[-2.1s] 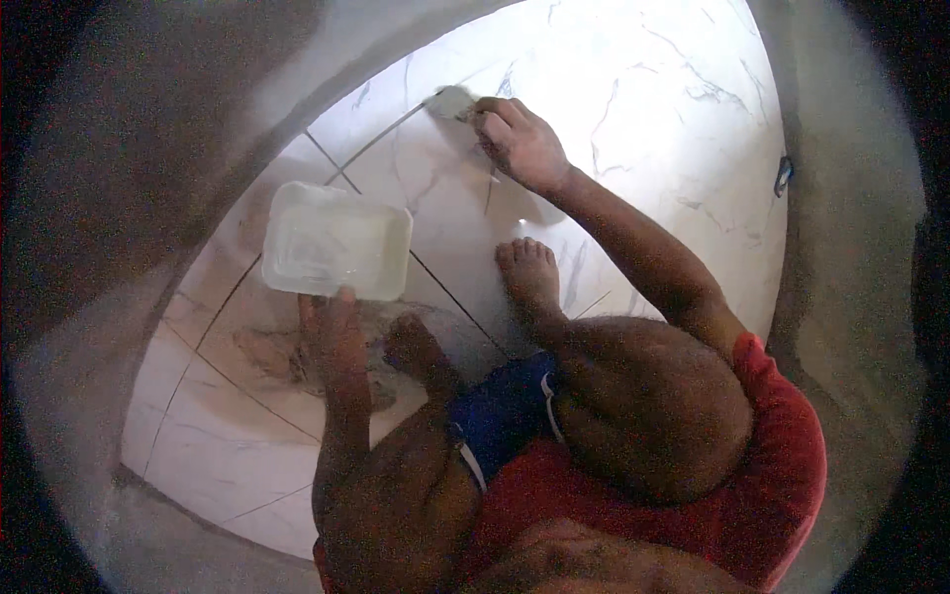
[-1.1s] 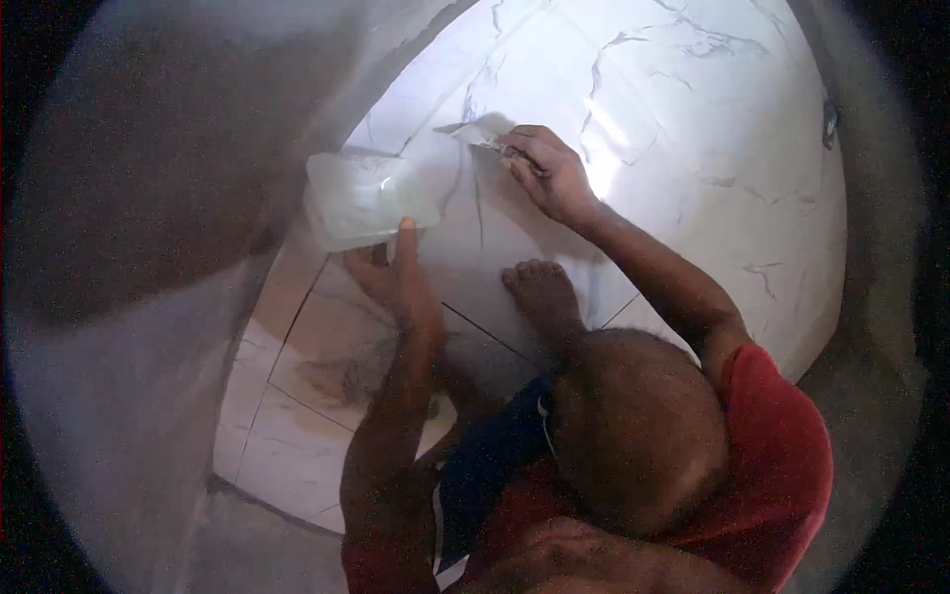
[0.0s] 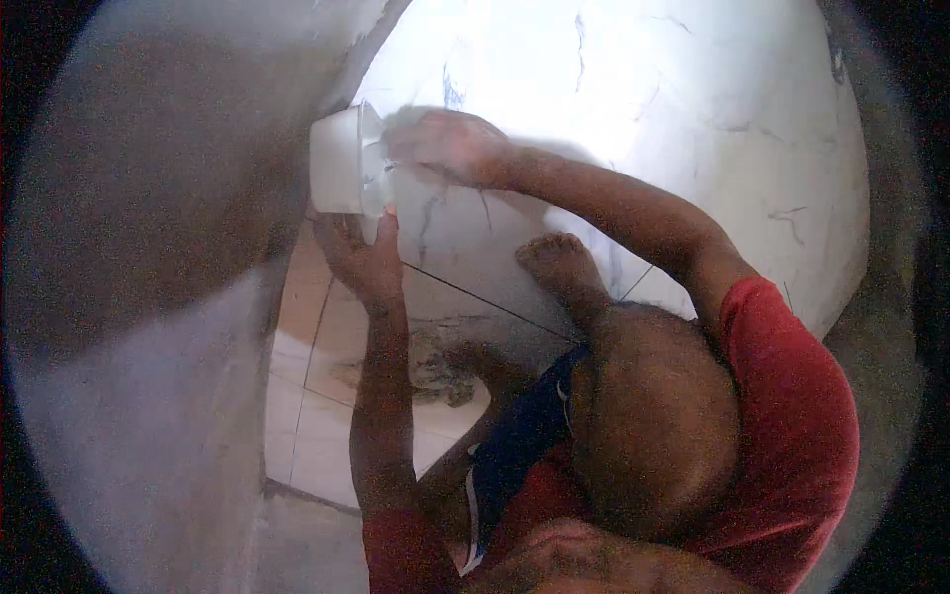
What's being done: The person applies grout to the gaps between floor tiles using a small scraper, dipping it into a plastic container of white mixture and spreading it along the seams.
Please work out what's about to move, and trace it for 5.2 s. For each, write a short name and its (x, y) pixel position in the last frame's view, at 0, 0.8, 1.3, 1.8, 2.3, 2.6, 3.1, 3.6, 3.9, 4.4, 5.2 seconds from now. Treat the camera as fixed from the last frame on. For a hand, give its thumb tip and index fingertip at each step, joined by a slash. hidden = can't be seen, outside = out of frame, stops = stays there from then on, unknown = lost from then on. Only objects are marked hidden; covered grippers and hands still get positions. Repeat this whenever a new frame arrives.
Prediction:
white plastic container: (349, 160) (342, 163) (344, 158) (351, 152) (348, 150) (346, 162) (339, 173) (329, 176) (331, 174) (328, 186) (326, 181)
small grout scraper: (386, 150) (383, 159) (379, 156) (386, 149) (386, 157) (383, 163) (378, 174) (375, 180) (366, 176) (375, 181) (380, 177)
left hand: (391, 207)/(333, 193) (385, 210)/(328, 195) (382, 212)/(324, 193) (386, 208)/(327, 187) (379, 206)/(327, 185) (374, 218)/(322, 191) (362, 229)/(312, 206) (364, 226)/(309, 210) (361, 226)/(311, 207) (360, 230)/(308, 213) (357, 228)/(305, 214)
right hand: (421, 166)/(396, 156) (430, 169)/(398, 159) (432, 162)/(398, 158) (431, 163)/(397, 153) (430, 172)/(398, 160) (406, 190)/(380, 181) (413, 191)/(389, 181) (415, 195)/(390, 183) (412, 186)/(375, 177) (413, 187)/(385, 180) (425, 188)/(400, 181)

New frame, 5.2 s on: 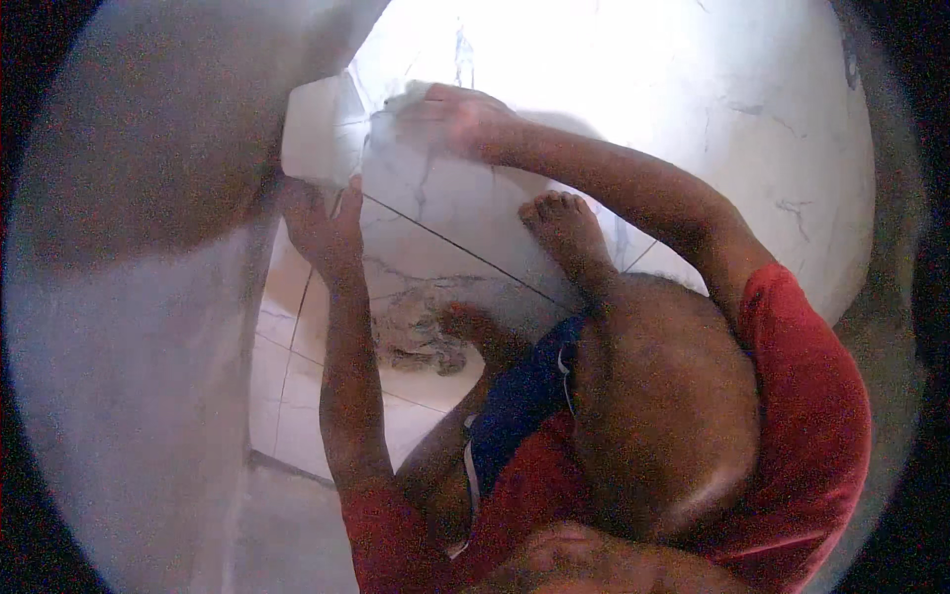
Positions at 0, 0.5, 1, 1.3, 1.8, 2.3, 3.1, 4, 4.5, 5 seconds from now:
white plastic container: (325, 131) (304, 205) (364, 261) (378, 264) (370, 258) (368, 248) (358, 260) stops
small grout scraper: (382, 126) (427, 82) (384, 70) (378, 126) (362, 146) (466, 68) (436, 93) (388, 132) (379, 125) (359, 159)
left hand: (355, 181)/(300, 165) (345, 258)/(283, 240) (394, 296)/(360, 279) (404, 298)/(377, 286) (401, 294)/(365, 275) (394, 283)/(368, 278) (385, 296)/(362, 282) stops
right hand: (429, 139)/(402, 130) (451, 74)/(444, 56) (408, 63)/(403, 48) (402, 128)/(397, 116) (392, 154)/(383, 145) (460, 55)/(465, 48) (443, 75)/(453, 65) (404, 124)/(413, 117) (397, 123)/(405, 108) (392, 167)/(370, 165)

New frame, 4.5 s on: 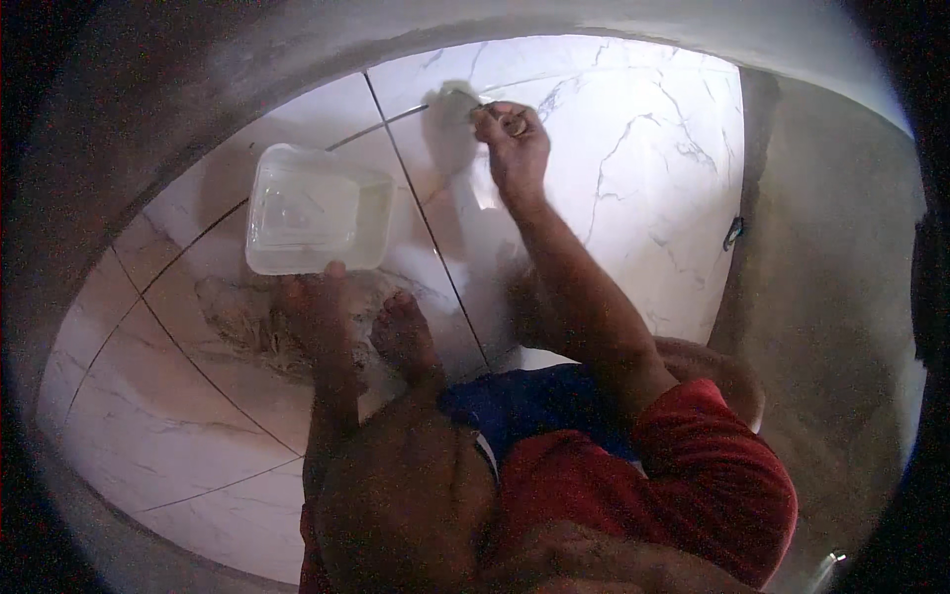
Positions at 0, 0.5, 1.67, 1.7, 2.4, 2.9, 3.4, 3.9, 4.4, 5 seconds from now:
white plastic container: (318, 211) (305, 218) (303, 212) (305, 210) (301, 215) (303, 215) (297, 218) (304, 213) (304, 216) (293, 220)
small grout scraper: (463, 105) (431, 116) (540, 117) (536, 117) (477, 110) (452, 116) (430, 117) (436, 100) (417, 121) (549, 130)
left hand: (333, 269)/(299, 246) (323, 267)/(291, 249) (312, 264)/(279, 245) (314, 264)/(280, 244) (319, 268)/(283, 251) (316, 267)/(281, 248) (317, 268)/(277, 249) (320, 269)/(278, 250) (312, 269)/(274, 251) (305, 269)/(281, 249)
right hand: (485, 116)/(494, 111) (450, 144)/(441, 128) (564, 117)/(571, 118) (558, 119)/(565, 118) (504, 115)/(515, 115) (484, 120)/(495, 118) (465, 119)/(476, 117) (446, 136)/(449, 116) (433, 151)/(428, 136) (577, 132)/(582, 134)

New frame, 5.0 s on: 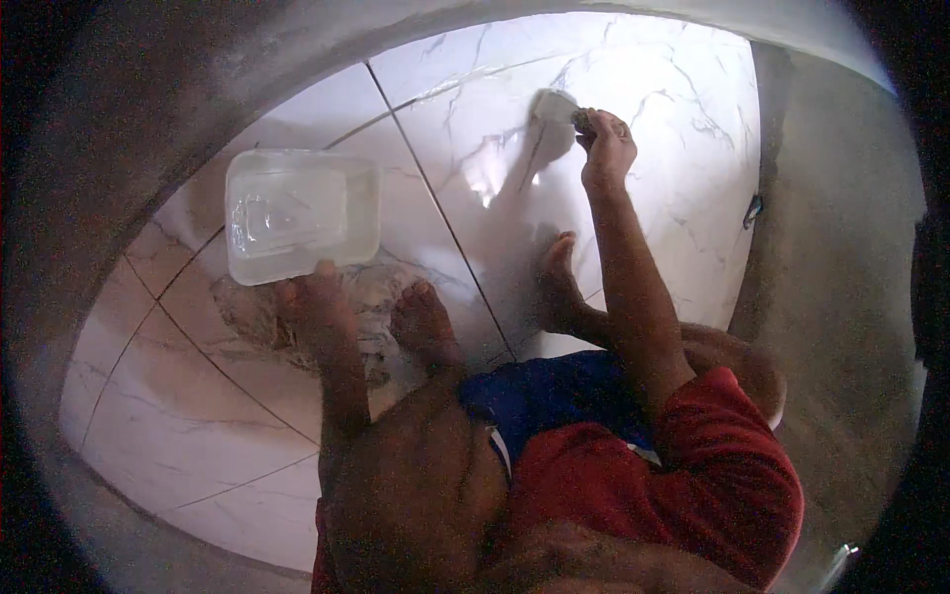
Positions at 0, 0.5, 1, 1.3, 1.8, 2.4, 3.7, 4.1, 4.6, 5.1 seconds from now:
small grout scraper: (561, 110) (527, 95) (499, 84) (498, 83) (473, 87) (434, 98) (460, 80) (452, 73) (508, 65) (454, 92)
right hand: (590, 111)/(595, 113) (558, 95)/(563, 94) (535, 84)/(540, 80) (532, 78)/(535, 76) (503, 79)/(508, 78) (465, 93)/(473, 90) (491, 82)/(501, 77) (464, 99)/(467, 83) (513, 75)/(521, 62) (463, 108)/(470, 98)

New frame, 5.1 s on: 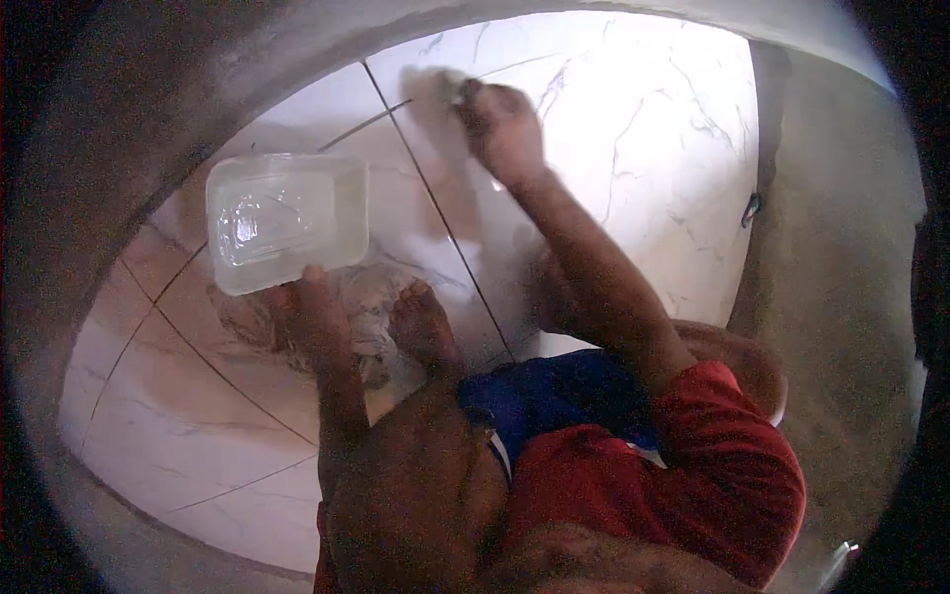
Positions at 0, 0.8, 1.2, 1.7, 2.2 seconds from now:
small grout scraper: (457, 91) (480, 82) (431, 98) (441, 112) (459, 111)
right hand: (467, 107)/(473, 96) (487, 90)/(491, 81) (449, 131)/(440, 108) (471, 155)/(460, 148) (474, 156)/(464, 141)

